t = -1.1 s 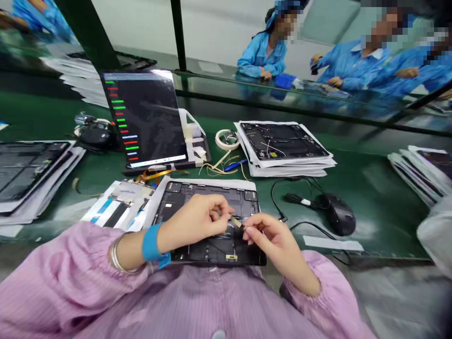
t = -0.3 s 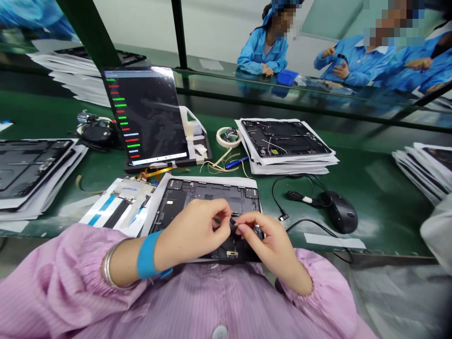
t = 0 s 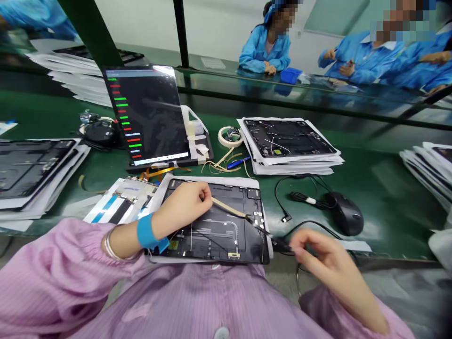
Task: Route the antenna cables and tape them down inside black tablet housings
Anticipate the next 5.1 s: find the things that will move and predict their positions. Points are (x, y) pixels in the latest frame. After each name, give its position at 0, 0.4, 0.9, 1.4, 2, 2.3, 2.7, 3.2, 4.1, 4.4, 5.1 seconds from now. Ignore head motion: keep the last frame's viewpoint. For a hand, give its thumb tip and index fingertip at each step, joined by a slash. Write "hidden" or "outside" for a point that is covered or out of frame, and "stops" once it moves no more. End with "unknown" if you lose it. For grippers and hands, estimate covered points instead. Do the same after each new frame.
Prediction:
straight dark flat ribbon cable: (268, 235) (280, 241) (228, 224) (226, 213) (232, 211) (233, 212) (229, 213) (227, 213) stops
tan adhesive backing strip: (227, 207) (224, 156) stops
left hand: (211, 199)/(210, 203) (222, 155)/(220, 160) (233, 215)/(231, 207) (204, 205)/(208, 205) (214, 198)/(204, 206) (220, 203)/(202, 207) (217, 205)/(201, 208) (214, 206)/(200, 208) (213, 207)/(200, 208) (215, 206)/(200, 208) (212, 204)/(196, 205)
right hand: (293, 247)/(296, 255) (310, 251)/(314, 261) (240, 235)/(230, 219) (251, 229)/(246, 217) (254, 231)/(252, 214) (254, 231)/(250, 215) (255, 233)/(243, 216) (254, 234)/(238, 215) stops

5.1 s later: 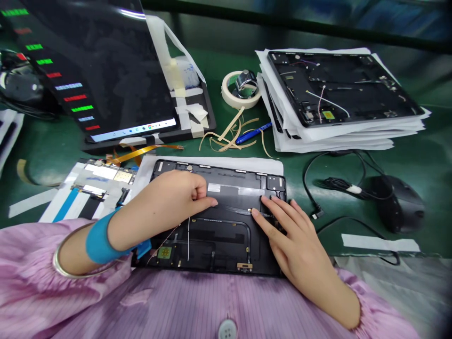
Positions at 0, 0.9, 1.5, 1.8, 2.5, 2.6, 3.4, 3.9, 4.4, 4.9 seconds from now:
straight dark flat ribbon cable: (234, 209) (228, 207) (227, 206) (227, 206) (222, 204) (223, 205) (227, 210) (224, 206) stops
left hand: (216, 199)/(193, 203) (200, 196)/(178, 203) (202, 196)/(179, 201) (200, 196)/(178, 201) (191, 195)/(175, 200) (195, 194)/(176, 201) (204, 198)/(182, 206) (194, 196)/(175, 204) (192, 199)/(172, 206) (191, 199)/(171, 206)

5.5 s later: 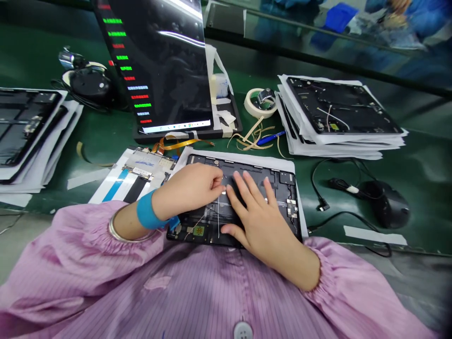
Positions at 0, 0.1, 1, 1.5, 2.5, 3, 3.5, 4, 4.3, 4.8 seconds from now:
L-shaped black flex cable: hidden hidden (279, 207) (306, 224) (291, 236) (291, 236) (308, 277) (308, 265) (309, 257) (276, 195)
left hand: (225, 187)/(214, 191) (224, 184)/(220, 183) (277, 224)/(281, 216) (312, 237)/(314, 231) (297, 238)/(304, 243) (270, 193)/(266, 201) (314, 269)/(300, 233) (282, 171)/(269, 182) (286, 144)/(289, 106) (283, 210)/(285, 215)
right hand: (222, 227)/(227, 188) (231, 217)/(233, 189) (294, 218)/(294, 208) (323, 235)/(325, 236) (300, 238)/(294, 241) (321, 262)/(325, 274) (342, 301)/(345, 314) outside (350, 277)/(352, 287) (282, 232)/(281, 225)

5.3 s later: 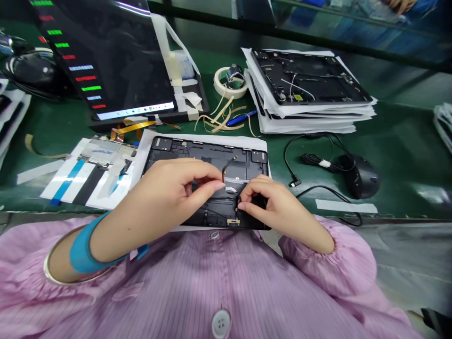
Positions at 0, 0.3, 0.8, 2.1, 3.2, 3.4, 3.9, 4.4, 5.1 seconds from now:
L-shaped black flex cable: (227, 169) (221, 191) (219, 187) (218, 191) (219, 191) (218, 191) (219, 191) (219, 191) (218, 197)
left hand: (218, 183)/(220, 186) (192, 184)/(195, 180) (231, 225)/(236, 216) (226, 223)/(235, 219) (230, 224)/(236, 221) (230, 224)/(235, 222) (229, 218)/(236, 213) (229, 221)/(234, 221) (228, 224)/(233, 222)

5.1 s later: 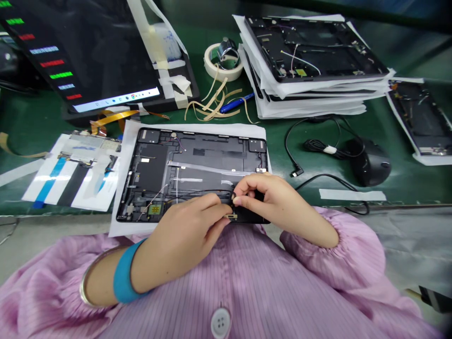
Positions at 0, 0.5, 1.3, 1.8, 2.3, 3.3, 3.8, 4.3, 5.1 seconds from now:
L-shaped black flex cable: (213, 191) (213, 189) (213, 184) stops

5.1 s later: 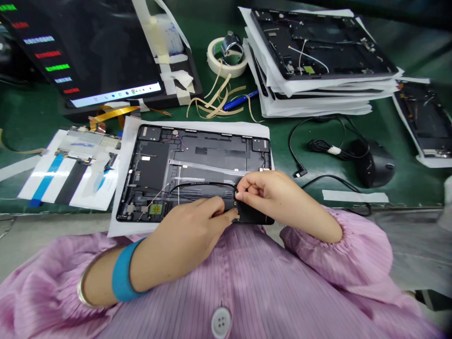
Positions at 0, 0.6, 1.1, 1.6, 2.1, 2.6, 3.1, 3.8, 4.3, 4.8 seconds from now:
L-shaped black flex cable: (215, 183) (216, 181) (215, 179) (220, 182) (226, 180) (222, 178) (220, 181) (218, 180) (224, 179) (228, 177)
left hand: (224, 221)/(235, 214) (232, 228)/(236, 205) (230, 228)/(236, 206) (212, 197)/(212, 181) (207, 179)/(202, 183) (208, 170)/(209, 162) (203, 175)/(204, 169) (203, 173)/(201, 171) (220, 168)/(218, 161) (223, 162)/(223, 154)
right hand: (240, 194)/(242, 199) (241, 190)/(242, 198) (240, 179)/(239, 184) (239, 186)/(240, 188) (252, 195)/(241, 186) (248, 208)/(236, 195) (247, 204)/(236, 189) (247, 202)/(233, 185) (248, 206)/(234, 195) (247, 205)/(236, 194)

